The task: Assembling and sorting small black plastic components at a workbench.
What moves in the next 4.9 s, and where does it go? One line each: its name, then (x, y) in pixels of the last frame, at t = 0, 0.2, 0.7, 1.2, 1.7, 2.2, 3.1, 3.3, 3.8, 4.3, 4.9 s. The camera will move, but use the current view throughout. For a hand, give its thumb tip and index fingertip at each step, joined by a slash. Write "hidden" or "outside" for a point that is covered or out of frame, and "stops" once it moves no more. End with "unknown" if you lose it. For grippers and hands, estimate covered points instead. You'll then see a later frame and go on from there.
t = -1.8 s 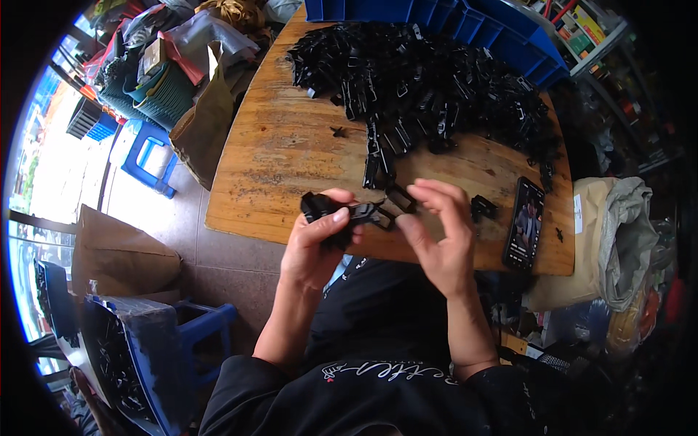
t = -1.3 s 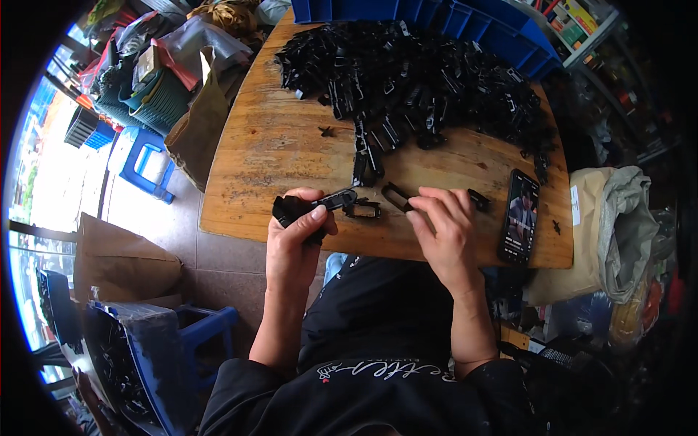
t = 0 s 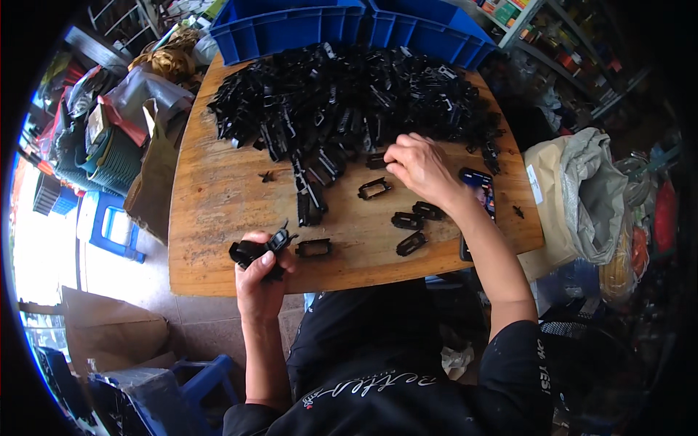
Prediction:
black plastic rectangular frame: (377, 161) (404, 187) (410, 189) stops
small black star wheel: hidden hidden hidden (499, 172) (476, 160) (385, 176) hidden hidden hidden hidden hidden
right hand: (392, 166)/(393, 161) (418, 188)/(420, 182) (493, 170)/(498, 161) (504, 181)/(507, 169) (484, 167)/(474, 150) (391, 181)/(388, 169) (391, 201)/(389, 194) (485, 161)/(486, 155) (506, 168)/(504, 159) (432, 208)/(433, 183) (325, 255)/(311, 238)

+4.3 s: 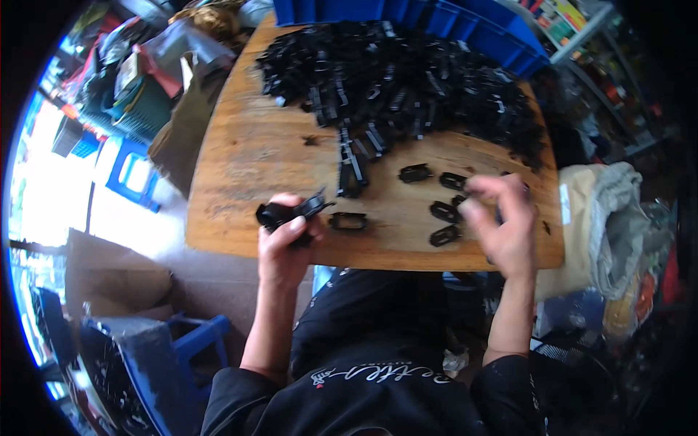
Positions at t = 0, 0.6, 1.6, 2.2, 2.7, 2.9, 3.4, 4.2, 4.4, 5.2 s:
bunch of black plastic assemblies: (275, 218) (274, 222) (274, 222) (269, 223) (270, 222) (271, 219) (273, 218) (280, 218) (279, 220) (301, 221)
black plastic lever piece: (312, 205) (318, 210) (314, 212) (302, 213) (302, 213) (304, 212) (305, 209) (323, 199) (323, 202) (350, 195)
black plastic rectangular frame: (348, 221) (347, 224) (343, 223) (346, 238) stops
black plastic rectangular frame: hidden hidden hidden (368, 143) (370, 143) (432, 148) (438, 161) (437, 156) (436, 153) (414, 200)
left hand: (295, 223)/(294, 198) (300, 226)/(299, 201) (301, 230)/(298, 205) (288, 232)/(287, 205) (289, 228)/(286, 202) (292, 226)/(290, 201) (293, 224)/(287, 198) (306, 225)/(303, 194) (305, 229)/(302, 198) (335, 225)/(326, 194)
right hand: (476, 205)/(483, 179) (360, 231)/(350, 210) (357, 237)/(352, 219) (385, 149)/(394, 155) (390, 152)/(396, 151) (450, 159)/(453, 152) (516, 153)/(525, 159) (448, 166)/(449, 155) (449, 160)/(452, 153) (430, 204)/(428, 202)

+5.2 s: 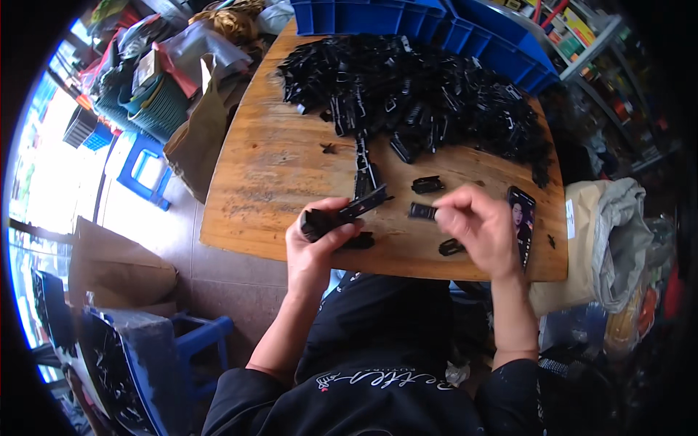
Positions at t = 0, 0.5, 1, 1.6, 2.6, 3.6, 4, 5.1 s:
bunch of black plastic assemblies: (317, 225) (351, 246) (345, 239) (335, 236) hidden hidden hidden hidden
black plastic lever piece: (365, 203) (393, 209) (387, 220) (372, 234) hidden hidden hidden hidden
black plastic rectangular frame: (424, 211) (397, 229) (376, 230) (388, 241) hidden hidden hidden hidden
black plastic rectangular frame: (452, 246) (452, 246) (452, 246) (452, 246) (452, 246) (452, 246) (452, 246) (418, 250)
black plastic lever piece: hidden hidden hidden hidden (369, 150) (369, 150) (346, 146) (411, 235)
left hand: (349, 231)/(342, 201) (378, 240)/(374, 210) (382, 240)/(364, 210) (373, 243)/(360, 221) (479, 236)/(455, 174) (367, 190)/(368, 175) (343, 168)/(354, 164) (395, 243)/(401, 224)
right hand: (440, 214)/(438, 212) (410, 227)/(413, 223) (398, 231)/(405, 222) (392, 256)/(402, 227) (464, 212)/(429, 187) (471, 248)/(469, 234) (478, 249)/(479, 236) (435, 247)/(424, 247)

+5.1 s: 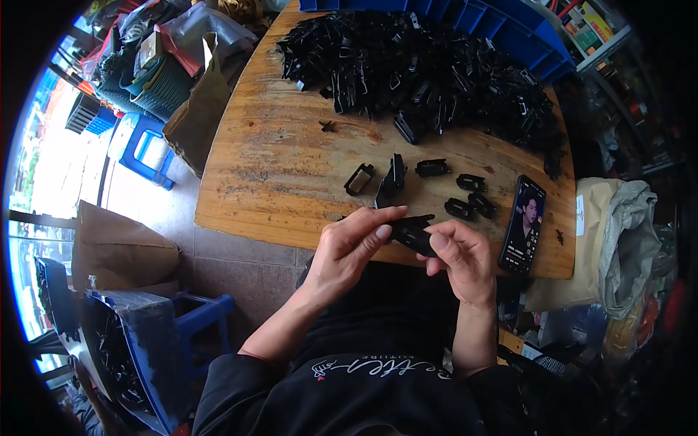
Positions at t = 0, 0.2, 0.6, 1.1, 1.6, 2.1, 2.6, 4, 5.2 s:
black plastic rectangular frame: (356, 231) (356, 231) (356, 231) (356, 231) (356, 231) (356, 231) (356, 231) (377, 233) hidden
black plastic rectangular frame: (417, 239) (398, 240) (339, 209) (297, 207) (297, 198) (263, 199) hidden hidden hidden
black plastic lever piece: (408, 225) (383, 231) (330, 204) (281, 207) (267, 197) (243, 197) (275, 201) hidden hidden
black plastic lever piece: hidden hidden hidden hidden hidden (336, 92) (336, 188) (350, 222) (276, 206)
left hand: (392, 231)/(400, 211) (393, 244)/(387, 218) (296, 196)/(327, 186) (269, 185)/(290, 182) (283, 187)/(297, 180) (250, 171)/(258, 177) (315, 197)/(317, 181) (346, 222)/(355, 198) (294, 198)/(292, 175)
right hand: (435, 238)/(423, 236) (421, 243)/(419, 221) (354, 219)/(355, 217) (302, 227)/(300, 192) (312, 215)/(312, 186) (344, 94)/(344, 72) (371, 217)/(376, 191) (384, 248)/(381, 232) (327, 90)/(326, 92)

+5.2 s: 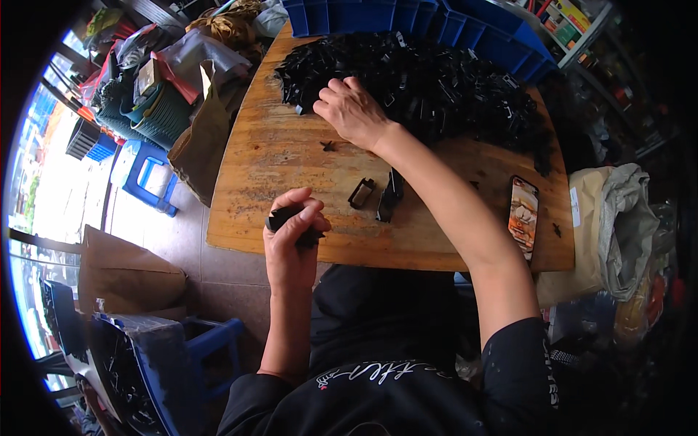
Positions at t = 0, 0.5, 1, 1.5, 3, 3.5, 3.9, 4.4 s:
black plastic rectangular frame: (431, 177) (431, 177) (420, 179) (431, 224) (420, 246) hidden hidden hidden
black plastic lever piece: hidden (348, 186) (357, 194) (392, 205) (394, 237) hidden hidden hidden
black plastic lever piece: hidden (360, 124) (360, 124) (360, 124) (360, 124) (360, 124) (350, 129) (342, 133)
left hand: (304, 211)/(301, 190) (332, 210)/(335, 183) (343, 219)/(344, 192) (377, 230)/(372, 199) (401, 247)/(392, 221) (419, 233)/(403, 181) (372, 168)/(374, 141) (325, 137)/(339, 122)
right hand: (327, 111)/(326, 113) (358, 222)/(351, 204) (429, 194)/(431, 185) (437, 233)/(444, 228) (426, 254)/(415, 240) (393, 247)/(407, 208) (482, 157)/(449, 149) (536, 54)/(509, 34)

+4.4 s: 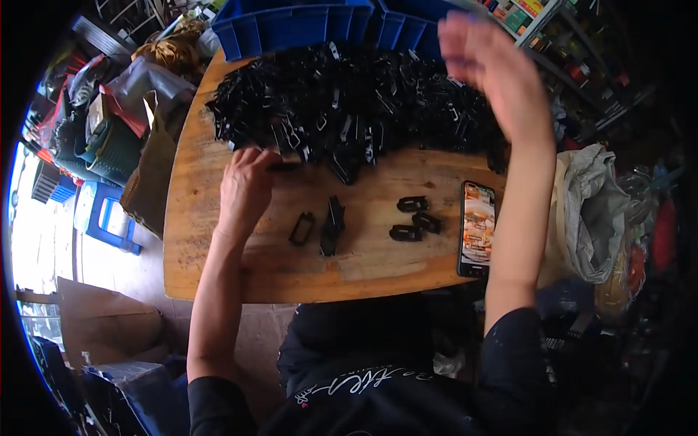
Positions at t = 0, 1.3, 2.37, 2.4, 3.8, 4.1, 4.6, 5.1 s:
black plastic rectangular frame: (406, 232) (367, 273) (244, 273) (240, 280) hidden (303, 307) (248, 292) (314, 305)
black plastic rectangular frame: (426, 222) (426, 222) hidden hidden (368, 271) (335, 267) (241, 272) hidden
black plastic lever piece: (281, 167) (359, 257) (237, 273) (233, 281) hidden hidden hidden hidden
black plastic lever piece: hidden hidden hidden hidden (339, 270) (307, 266) (231, 272) hidden
black plastic lever piece: hidden hidden hidden hidden (264, 155) (264, 155) (279, 159) (340, 275)
left hand: (266, 172)/(278, 155) (348, 277)/(350, 241) (216, 243)/(227, 223) (214, 251)/(222, 229) (352, 279)/(346, 248) (302, 269)/(308, 244) (218, 270)/(227, 237) (323, 277)/(320, 249)
right hand: (485, 56)/(454, 35) (380, 271)/(378, 267) (274, 142)/(273, 131) (271, 146)/(270, 134) (360, 291)/(367, 257) (336, 286)/(337, 270) (278, 173)/(277, 158) (426, 218)/(423, 205)

